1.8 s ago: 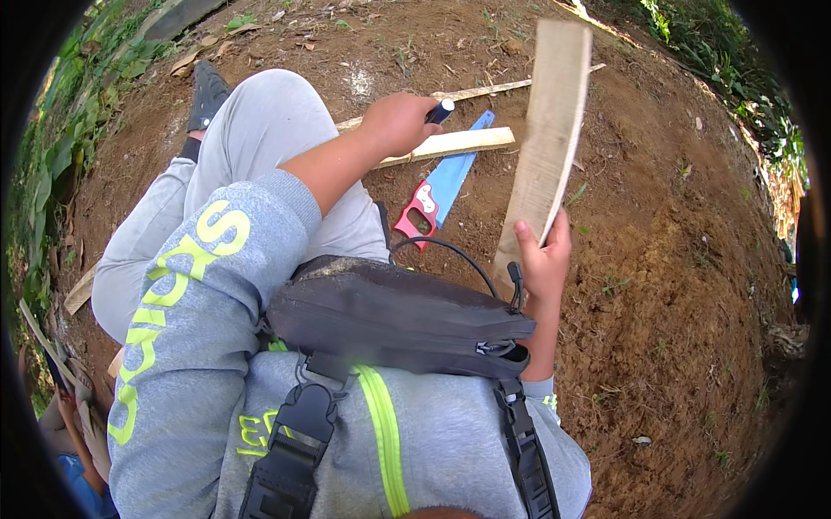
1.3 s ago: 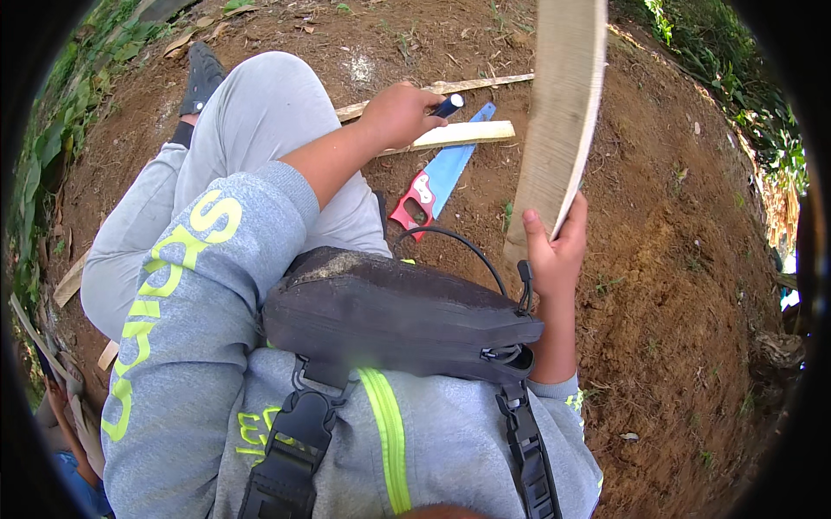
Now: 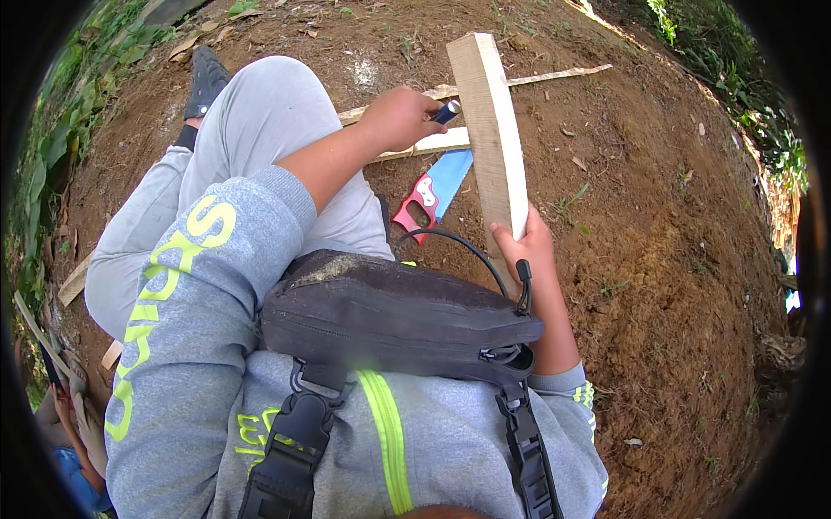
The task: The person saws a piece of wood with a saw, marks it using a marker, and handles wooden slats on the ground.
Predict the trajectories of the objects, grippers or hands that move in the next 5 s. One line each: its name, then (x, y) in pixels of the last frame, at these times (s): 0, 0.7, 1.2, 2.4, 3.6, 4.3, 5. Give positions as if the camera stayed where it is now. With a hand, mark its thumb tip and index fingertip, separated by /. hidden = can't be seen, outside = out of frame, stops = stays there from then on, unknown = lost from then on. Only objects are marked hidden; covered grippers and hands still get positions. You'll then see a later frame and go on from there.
short wooden plank: (496, 149) (568, 134) (546, 144) (620, 143) (589, 128) (536, 110) (616, 141)
blue-handled chisel: (444, 114) (435, 111) (437, 115) (437, 118) (443, 124) (443, 131) (447, 132)
left hand: (442, 130)/(438, 115) (435, 131)/(431, 117) (437, 133)/(432, 117) (436, 139)/(431, 122) (436, 140)/(435, 126) (437, 151)/(439, 135) (436, 149)/(439, 136)
right hand: (498, 225)/(513, 199) (528, 217)/(545, 189) (524, 216)/(533, 196) (544, 201)/(561, 171) (502, 219)/(515, 204) (509, 207)/(523, 187) (501, 218)/(519, 197)

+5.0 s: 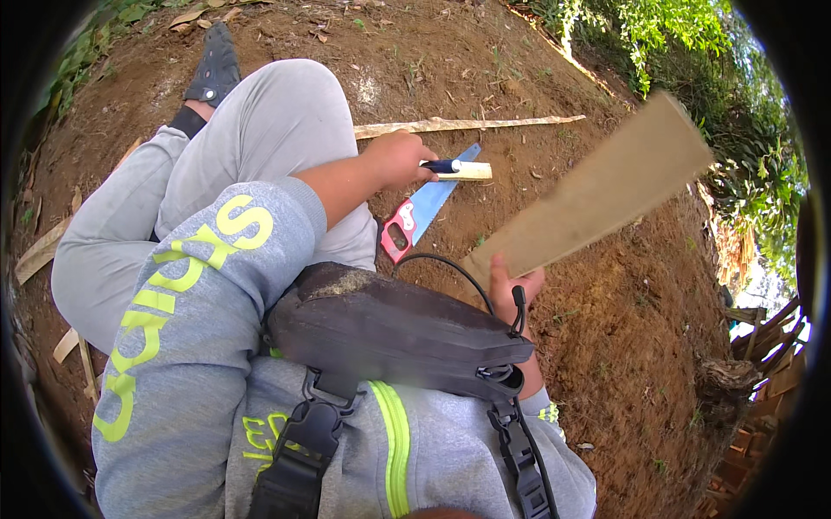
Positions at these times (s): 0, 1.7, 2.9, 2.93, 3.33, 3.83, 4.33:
short wooden plank: (591, 201) (603, 192) (467, 198) (472, 195) (523, 170) (506, 172) (464, 184)
blue-handled chisel: (440, 166) (424, 159) (426, 164) stops
right hand: (487, 252)/(502, 236) (494, 255)/(510, 240) (448, 264)/(458, 249) (449, 263)/(459, 249) (463, 251)/(476, 233) (469, 258)/(477, 241) (456, 262)/(466, 245)

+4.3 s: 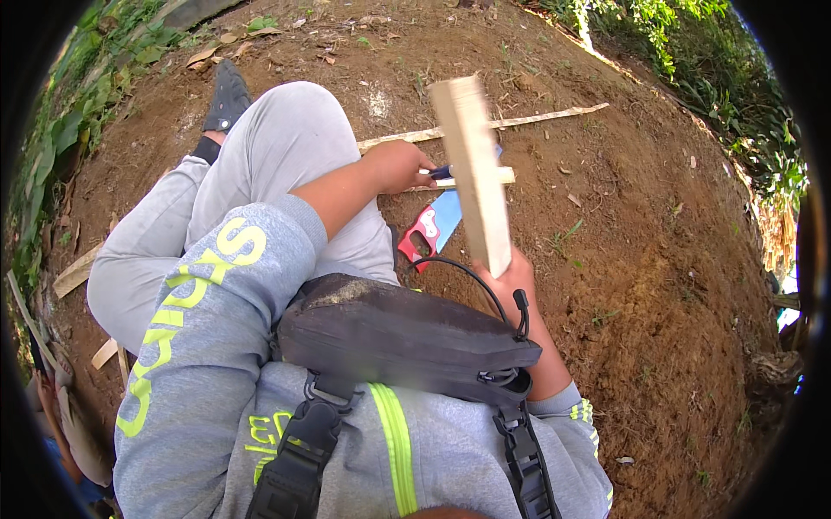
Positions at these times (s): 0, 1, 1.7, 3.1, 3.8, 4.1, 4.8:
short wooden plank: (478, 182) (482, 175) (597, 173) (462, 187) (522, 208) (506, 220) (506, 220)
long notched wooden beam: (435, 184) (435, 184) (435, 184) (435, 184) (435, 184) (435, 184) (421, 174)
left hand: (431, 188)/(434, 176) (426, 182)/(431, 168) (427, 185)/(422, 172) (426, 185)/(419, 173) (403, 156)/(408, 133) (415, 149)/(413, 135) (367, 194)/(368, 192)
right hand: (477, 264)/(488, 245) (474, 253)/(485, 239) (496, 252)/(510, 234) (464, 264)/(473, 244) (500, 248)/(503, 244) (509, 266)/(534, 239) (419, 155)/(418, 153)

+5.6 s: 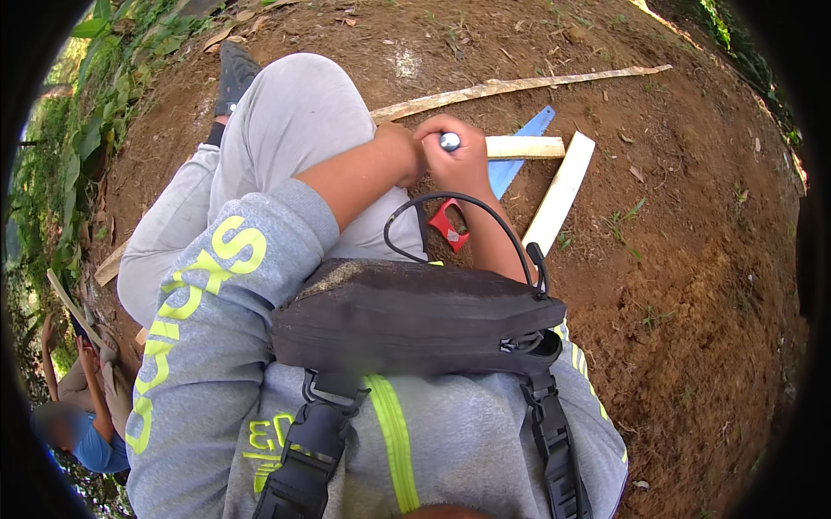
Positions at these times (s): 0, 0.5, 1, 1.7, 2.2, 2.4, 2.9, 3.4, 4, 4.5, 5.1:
long notched wooden beam: (500, 147) (426, 149) (429, 143) (438, 144) (452, 145) (457, 146) (453, 142) (550, 110) hidden hidden (601, 106)
blue-handled chisel: (448, 141) (480, 132) (531, 152) (502, 136) (540, 190) (521, 194) stops
red-handled hand saw: (500, 175) (500, 175) (500, 175) (500, 175) (500, 175) (500, 175) (502, 180) (652, 203) (699, 244) (737, 322) (653, 198)
left hand: (399, 177)/(411, 168) (402, 178)/(407, 170) (400, 178)/(402, 170) (402, 173)/(402, 169) (406, 168)/(406, 163) (406, 167)/(408, 157) (399, 160)/(402, 150) (466, 124)/(452, 100) outside (462, 20)/outside (455, 85)/(462, 62)
right hand: (432, 133)/(423, 136) (462, 118)/(458, 117) (517, 126)/(518, 123) (488, 117)/(483, 112) (535, 182)/(562, 165) (479, 202)/(485, 185) (451, 241)/(456, 203) (653, 257)/(667, 242) (666, 261)/(680, 242) (639, 292)/(679, 259) (573, 229)/(603, 201)

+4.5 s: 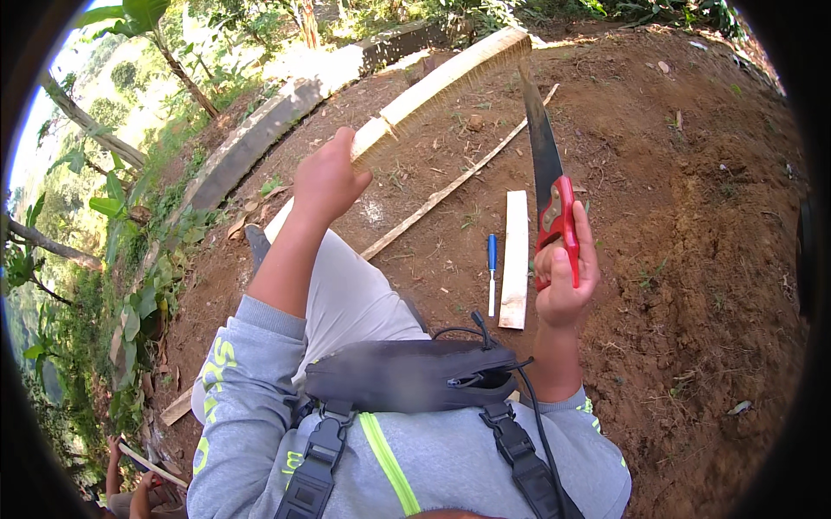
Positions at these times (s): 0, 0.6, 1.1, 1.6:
long notched wooden beam: (383, 127) (424, 193) (416, 214) (411, 210)
red-handled hand saw: (549, 182) (486, 169) (407, 171) (388, 168)
left hand: (364, 172)/(347, 142) (403, 211)/(399, 193) (414, 231)/(396, 218) (410, 228)/(391, 222)
right hand: (555, 250)/(572, 205) (512, 254)/(524, 222) (453, 260)/(457, 230) (451, 242)/(449, 218)

